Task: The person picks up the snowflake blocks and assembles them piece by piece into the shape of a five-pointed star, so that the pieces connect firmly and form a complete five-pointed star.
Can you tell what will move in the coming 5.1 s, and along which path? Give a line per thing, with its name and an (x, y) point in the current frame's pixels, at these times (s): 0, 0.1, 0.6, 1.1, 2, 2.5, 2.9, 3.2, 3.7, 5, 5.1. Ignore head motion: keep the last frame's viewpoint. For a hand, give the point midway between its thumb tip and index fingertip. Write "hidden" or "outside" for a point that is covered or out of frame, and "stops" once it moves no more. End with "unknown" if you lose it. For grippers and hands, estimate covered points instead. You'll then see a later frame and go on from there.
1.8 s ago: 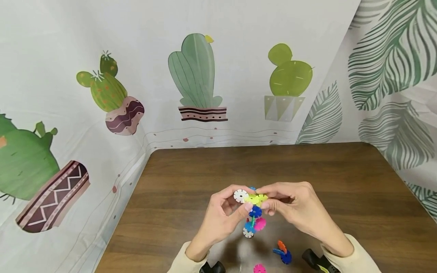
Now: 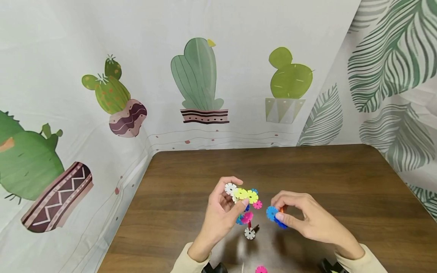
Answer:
multicolored snowflake block chain: (243, 199) (244, 200) (249, 204) (250, 207) (254, 209) (252, 200) (252, 199) (251, 199) (256, 201) stops
blue and orange snowflake cluster: (277, 217) (276, 213) (278, 210) (276, 212) (279, 215) (273, 198) (271, 194) (270, 191) (264, 189) (248, 197) (244, 195)
left hand: (246, 193) (248, 195) (253, 201) (254, 203) (260, 208) (252, 197) stops
right hand: (277, 219) (278, 216) (279, 210) (276, 211) (277, 212) (276, 192) (271, 197) (271, 195) (269, 192) (263, 193) (267, 188)

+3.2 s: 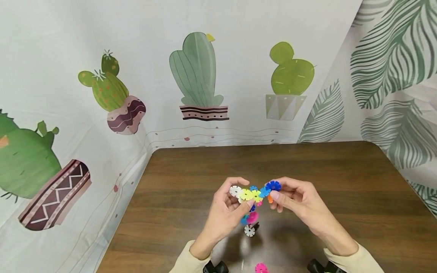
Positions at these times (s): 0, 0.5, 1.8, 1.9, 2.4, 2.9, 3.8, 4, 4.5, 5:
multicolored snowflake block chain: (251, 197) (255, 200) (255, 204) (253, 202) (245, 197) (240, 194) (245, 201) stops
blue and orange snowflake cluster: (270, 190) (264, 188) (249, 196) (245, 194) (235, 188) (230, 187) (236, 190) stops
pink snowflake block: (259, 203) (259, 203) (259, 203) (259, 203) hidden hidden (257, 190) stops
left hand: (252, 194) (254, 195) (256, 197) (253, 195) (243, 189) (239, 187) (245, 192) stops
right hand: (271, 193) (269, 190) (263, 191) (268, 187) (266, 204) (260, 204) (258, 193) (259, 194) stops

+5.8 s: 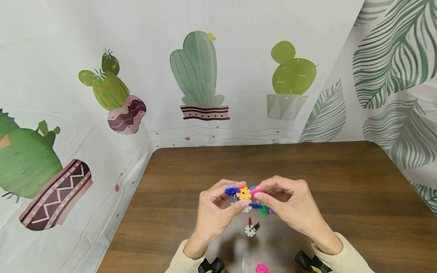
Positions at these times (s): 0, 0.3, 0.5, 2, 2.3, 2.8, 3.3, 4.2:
multicolored snowflake block chain: (248, 201) (250, 202) (250, 202) (241, 199) (234, 195) (235, 196) (236, 197) (239, 199)
blue and orange snowflake cluster: (238, 193) (240, 193) (240, 193) (226, 192) (217, 190) (217, 189) (220, 190) (222, 191)
pink snowflake block: (256, 193) (257, 194) (258, 194) (242, 189) (233, 185) (233, 184) (235, 185) (238, 187)
white, red and brown snowflake cluster: (251, 228) (251, 228) (251, 228) (251, 228) (251, 228) (251, 230) (259, 221) (278, 184)
left hand: (247, 194) (249, 195) (250, 195) (242, 189) (234, 184) (234, 184) (236, 185) (239, 187)
right hand: (257, 197) (258, 198) (258, 198) (260, 181) (253, 212) (251, 237) (256, 217) (271, 186)

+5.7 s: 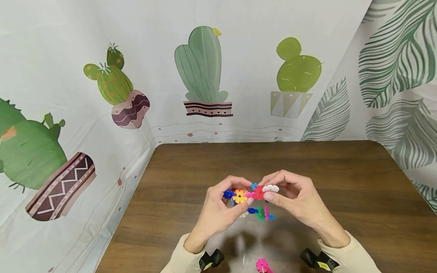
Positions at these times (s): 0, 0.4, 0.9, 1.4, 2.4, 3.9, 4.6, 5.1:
white, red and brown snowflake cluster: (265, 191) (266, 192) (267, 196) (267, 197) (267, 195) (256, 191) (241, 193) (231, 188)
left hand: (253, 194) (254, 196) (255, 196) (256, 198) (258, 199) (253, 190) (250, 195) (241, 192)
right hand: (268, 196) (271, 201) (271, 204) (271, 205) (272, 201) (255, 193) (243, 192) (256, 167)

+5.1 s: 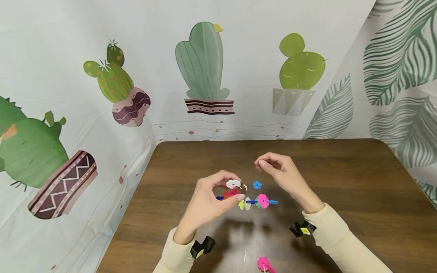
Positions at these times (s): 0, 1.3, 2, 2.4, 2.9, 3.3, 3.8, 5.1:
multicolored snowflake block chain: (242, 201) (233, 200) (235, 202) (236, 203) (237, 202) (239, 205) (240, 205) (237, 198)
white, red and brown snowflake cluster: (233, 188) (218, 184) (222, 185) (223, 187) (225, 187) (228, 188) (230, 188) (222, 187)
light blue snowflake block: (257, 185) (260, 182) (256, 175) (248, 186) (246, 188) (248, 191) (250, 190) (241, 187)
left hand: (243, 191) (228, 187) (232, 189) (233, 190) (235, 190) (237, 194) (239, 194) (237, 191)
right hand: (258, 165) (260, 184) (254, 179) (247, 191) (245, 193) (248, 188) (251, 188) (250, 178)

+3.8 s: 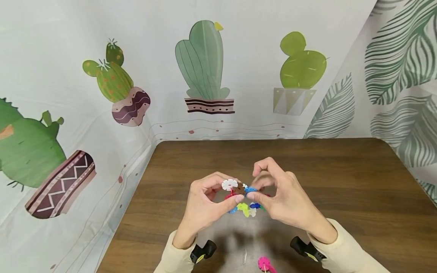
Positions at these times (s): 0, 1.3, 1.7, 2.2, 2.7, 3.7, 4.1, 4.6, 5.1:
multicolored snowflake block chain: (241, 206) (237, 198) (226, 195) (226, 195) (227, 195) (236, 190) (242, 190) (248, 194) (252, 195)
white, red and brown snowflake cluster: (231, 188) (223, 187) (210, 183) (209, 182) (209, 182) (216, 177) (220, 170) (221, 179) (220, 188)
light blue snowflake block: (251, 190) (241, 188) (228, 183) (227, 182) (227, 182) (233, 172) (238, 170) (237, 178) (236, 180)
white snowflake block: (244, 186) hidden hidden hidden (252, 176) (248, 184) (251, 184) (246, 188) (240, 183)
left hand: (240, 195) (238, 191) (227, 186) (227, 186) (228, 185) (232, 175) (240, 182) (242, 192) (237, 189)
right hand: (251, 189) (251, 178) (253, 177) (247, 189) (253, 178) (250, 188) (252, 188) (252, 187) (256, 183)

